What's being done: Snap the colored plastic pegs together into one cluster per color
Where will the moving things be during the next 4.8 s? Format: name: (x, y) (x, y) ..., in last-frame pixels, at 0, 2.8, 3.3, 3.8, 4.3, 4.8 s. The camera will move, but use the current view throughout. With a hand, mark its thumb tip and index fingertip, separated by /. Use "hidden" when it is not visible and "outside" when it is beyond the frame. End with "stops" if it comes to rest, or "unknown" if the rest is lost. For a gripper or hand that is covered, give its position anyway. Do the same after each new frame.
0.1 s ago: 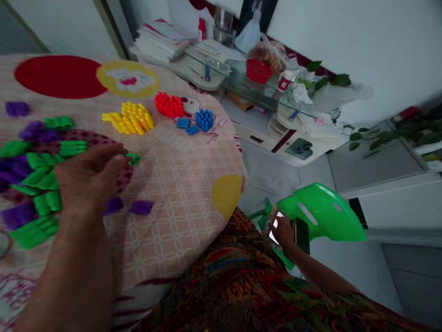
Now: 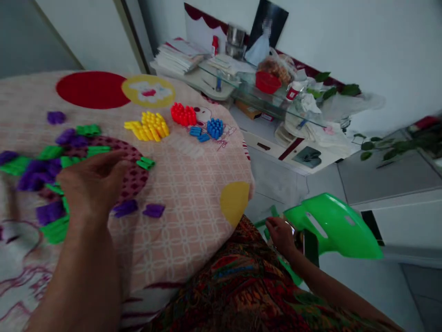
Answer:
right hand: (267, 223)/(265, 222) (171, 208)/(168, 193) (170, 208)/(166, 196) (168, 198)/(163, 181) (161, 150)/(150, 144) (190, 133)/(191, 130)

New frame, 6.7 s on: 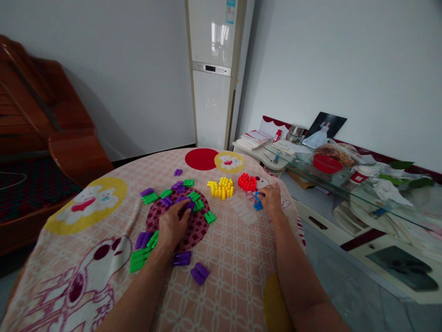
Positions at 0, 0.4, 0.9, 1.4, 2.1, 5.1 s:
right hand: (259, 195)/(257, 195) (259, 195)/(257, 193) (262, 194)/(260, 193) (259, 199)/(260, 198) (266, 200)/(267, 204) unknown

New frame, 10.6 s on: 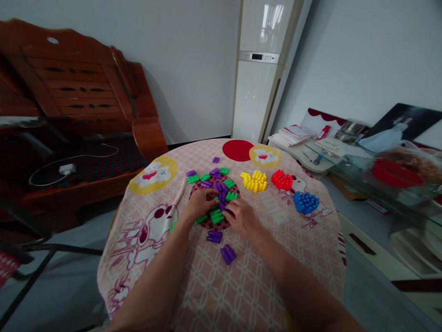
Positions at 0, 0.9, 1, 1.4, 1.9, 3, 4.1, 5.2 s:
purple peg block: (224, 207) (248, 195) (257, 194) (264, 196) (265, 196) (265, 196) hidden hidden
purple peg block: hidden hidden hidden hidden (217, 186) (260, 201) (263, 199) hidden
left hand: (218, 201)/(220, 194) (226, 197)/(229, 192) (228, 197)/(231, 192) (233, 200)/(236, 194) (209, 187)/(214, 178) (255, 201)/(263, 199) (259, 209)/(264, 201) (225, 192)/(227, 186)
right hand: (223, 212)/(225, 214) (250, 196)/(251, 197) (259, 194)/(260, 196) (265, 197)/(268, 197) (246, 198)/(245, 201) (276, 186)/(273, 191) (273, 188)/(271, 194) (272, 189)/(271, 193)

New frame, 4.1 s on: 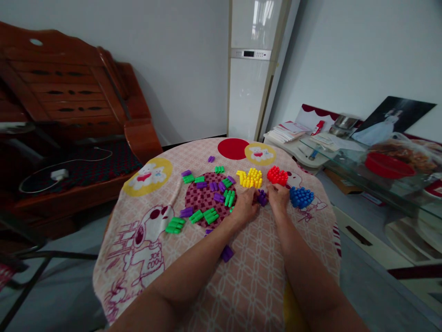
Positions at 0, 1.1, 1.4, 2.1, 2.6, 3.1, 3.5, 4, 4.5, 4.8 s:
purple peg block: (222, 186) (219, 187) (228, 187) (252, 204) (252, 202) (252, 197) (251, 195) (253, 194) hidden hidden
left hand: (255, 206)/(259, 198) (220, 191)/(223, 185) (226, 185)/(230, 180) (245, 202)/(253, 202) (248, 203)/(251, 202) (249, 203)/(250, 199) (252, 202)/(252, 197) (254, 203)/(256, 194) unknown

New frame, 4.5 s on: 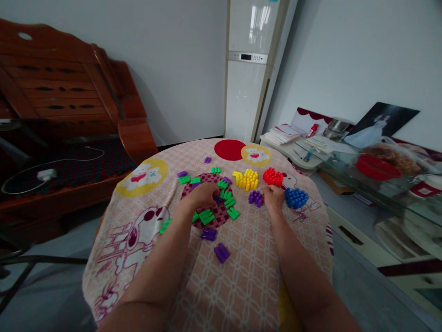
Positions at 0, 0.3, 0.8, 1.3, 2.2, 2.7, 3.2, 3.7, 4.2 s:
purple peg block: (218, 194) (220, 190) (254, 200) (255, 200) hidden hidden hidden hidden hidden
purple peg block: (209, 187) (209, 187) (209, 187) (209, 187) (209, 186) (246, 196) (251, 198) hidden hidden

